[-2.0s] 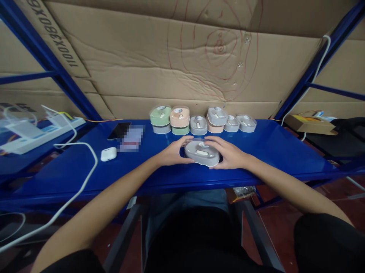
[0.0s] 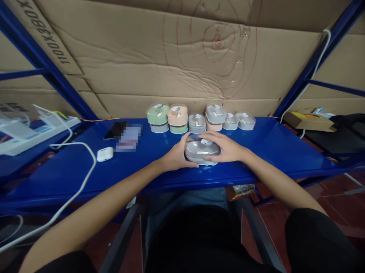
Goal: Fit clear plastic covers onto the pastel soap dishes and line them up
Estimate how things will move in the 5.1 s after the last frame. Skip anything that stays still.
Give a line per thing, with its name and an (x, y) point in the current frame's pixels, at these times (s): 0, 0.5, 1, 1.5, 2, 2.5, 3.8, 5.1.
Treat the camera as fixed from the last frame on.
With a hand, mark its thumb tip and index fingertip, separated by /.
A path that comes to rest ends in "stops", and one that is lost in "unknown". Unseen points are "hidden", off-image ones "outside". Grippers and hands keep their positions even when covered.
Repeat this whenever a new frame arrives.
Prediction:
grey soap dish: (202, 152) (213, 155) (249, 112) stops
grey soap dish: (197, 124) (197, 124) (197, 124) (197, 124) (199, 136) (196, 152) (199, 151) (232, 109)
clear plastic cover: (203, 147) (213, 150) (249, 108) stops
clear plastic cover: (197, 120) (197, 120) (197, 120) (197, 120) (199, 132) (208, 128) (218, 124) (232, 104)
left hand: (199, 168)/(193, 131) (197, 164)/(194, 135) (197, 162)/(195, 137) (197, 161)/(197, 140) (195, 155)/(192, 132) (195, 165)/(196, 137) (196, 164)/(195, 141) (187, 130)/(186, 113)
right hand: (205, 158)/(197, 136) (215, 166)/(209, 143) (243, 109)/(255, 106) (216, 115)/(216, 110) (192, 143)/(199, 130) (208, 144)/(202, 123) (212, 136)/(212, 116) (225, 107)/(235, 99)

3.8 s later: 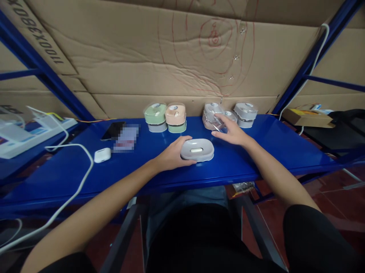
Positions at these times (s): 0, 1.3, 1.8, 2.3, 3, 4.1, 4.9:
grey soap dish: (197, 150) (230, 107) (229, 107) (229, 110) stops
peach soap dish: (176, 115) (177, 113) (177, 115) (181, 116) (195, 138) (197, 139) (199, 143)
clear plastic cover: (217, 123) (230, 102) (229, 103) (229, 105) stops
clear plastic cover: (176, 110) (177, 107) (177, 109) (181, 111) (195, 132) (197, 133) (199, 137)
left hand: (196, 163)/(194, 140) (185, 129)/(184, 112) (184, 127)/(182, 112) (179, 124)/(184, 110) (187, 144)/(193, 129) (189, 145)/(195, 130) (189, 150)/(199, 136)
right hand: (210, 135)/(210, 115) (224, 105)/(234, 97) (220, 105)/(230, 100) (226, 98)/(232, 99) (228, 121)/(227, 106) (229, 120)/(230, 104) (215, 123)/(214, 110)

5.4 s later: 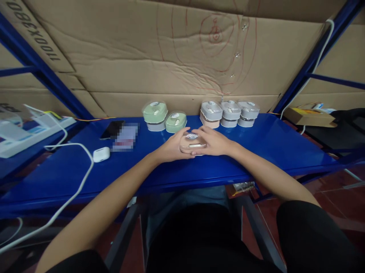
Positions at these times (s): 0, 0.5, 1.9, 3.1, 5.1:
peach soap dish: (193, 145) (198, 145) (201, 147) (201, 146) (259, 120)
green soap dish: (176, 123) (176, 123) (176, 123) (176, 123) (184, 134)
clear plastic cover: (194, 141) (215, 125) hidden (200, 140) (260, 115)
clear plastic cover: (176, 118) (176, 118) (176, 118) (176, 118) (184, 130)
left hand: (195, 158)/(191, 128) (195, 156)/(198, 145) (197, 158)/(199, 147) (196, 157)/(191, 126) (189, 140)/(183, 126)
right hand: (191, 155)/(190, 133) (215, 131)/(214, 128) unknown

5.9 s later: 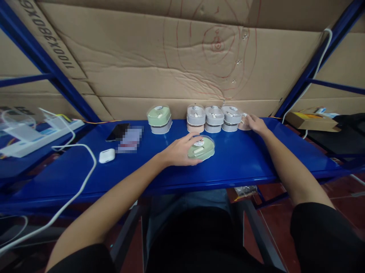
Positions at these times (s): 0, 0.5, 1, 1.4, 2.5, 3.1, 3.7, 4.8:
green soap dish: (201, 149) (203, 149) (203, 150) (199, 142) (203, 147) (203, 149) (202, 149) (243, 115)
clear plastic cover: (201, 145) (203, 144) (207, 134) (222, 131) (220, 130) (204, 144) (202, 145) (243, 110)
left hand: (200, 162)/(204, 139) (200, 162)/(201, 132) (199, 161)/(202, 133) (194, 147)/(196, 144) (201, 160)/(201, 136) (206, 162)/(198, 130) (205, 164)/(199, 134) (195, 143)/(194, 132)
right hand: (246, 116)/(246, 117) (224, 120)/(223, 118) (206, 147)/(202, 126) (214, 135)/(215, 132) (212, 136)/(213, 125) (201, 161)/(194, 138) (199, 163)/(194, 138) (242, 107)/(248, 109)

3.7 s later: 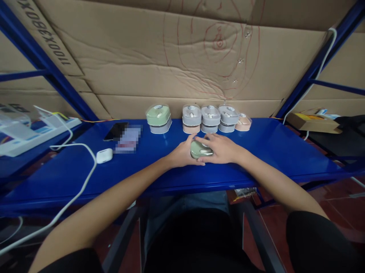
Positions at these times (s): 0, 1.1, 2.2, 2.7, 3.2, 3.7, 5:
green soap dish: (202, 150) (243, 115) stops
green soap dish: (158, 115) (158, 115) (194, 146) (198, 153) (195, 144) (191, 140) (198, 154)
clear plastic cover: (202, 146) (244, 111) stops
clear plastic cover: (158, 110) (158, 110) (195, 141) (201, 139) (220, 137) (221, 136) (199, 150)
left hand: (205, 166)/(199, 134) (195, 144)/(194, 133) (193, 157)/(192, 128) (198, 165)/(198, 136) (193, 154)/(194, 148) (189, 150)/(187, 147) (198, 170)/(194, 132)
right hand: (199, 164)/(194, 139) (242, 108)/(249, 110) (192, 157)/(189, 123) (198, 147)/(199, 130) (212, 145)/(219, 136) (219, 146)/(220, 131) (197, 165)/(187, 141)

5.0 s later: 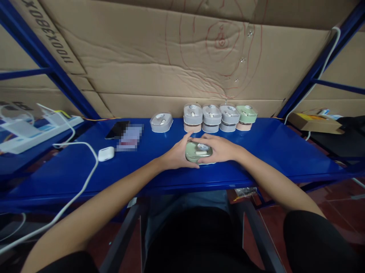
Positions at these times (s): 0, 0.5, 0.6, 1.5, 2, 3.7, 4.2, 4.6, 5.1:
grey soap dish: (229, 114) (229, 114) (229, 114) (211, 115) (204, 116) stops
grey soap dish: (212, 115) (212, 115) (212, 115) (192, 116) (184, 116) stops
peach soap dish: (244, 127) (244, 127) (244, 127) (227, 127) (221, 128) stops
green soap dish: (246, 114) (246, 114) (246, 114) (229, 115) (222, 115) stops
green soap dish: (199, 152) (251, 153) (273, 145) (248, 130) (237, 123) stops
grey soap dish: (161, 123) (162, 124) (162, 123) (168, 136) (195, 148) (183, 139) (204, 148) (205, 150) (202, 149)
grey soap dish: (193, 114) (193, 114) (193, 114) (173, 115) (164, 115) stops
peach soap dish: (192, 128) (192, 128) (192, 128) (173, 128) (165, 129) stops
grey soap dish: (210, 128) (210, 128) (210, 128) (192, 129) (184, 129) stops
grey soap dish: (228, 127) (228, 127) (228, 127) (209, 128) (203, 129) stops
clear plastic cover: (230, 110) (230, 110) (230, 110) (211, 111) (204, 111) stops
clear plastic cover: (212, 110) (212, 110) (212, 110) (192, 110) (184, 111) stops
clear plastic cover: (247, 110) (247, 110) (247, 110) (229, 111) (222, 111) stops
clear plastic cover: (200, 149) (251, 147) (274, 140) (248, 125) (237, 119) stops
clear plastic cover: (161, 118) (163, 119) (163, 119) (169, 131) (196, 143) (220, 130) (222, 128) (213, 135) (203, 145)
left hand: (199, 169)/(195, 131) (170, 130)/(164, 117) (171, 133)/(166, 122) (173, 143)/(165, 127) (191, 160)/(199, 137) (183, 148)/(175, 146) (204, 162)/(201, 152) (202, 163)/(203, 136) (205, 164)/(195, 128)
right hand: (197, 164)/(188, 140) (247, 156)/(246, 138) (266, 143)/(272, 133) unknown

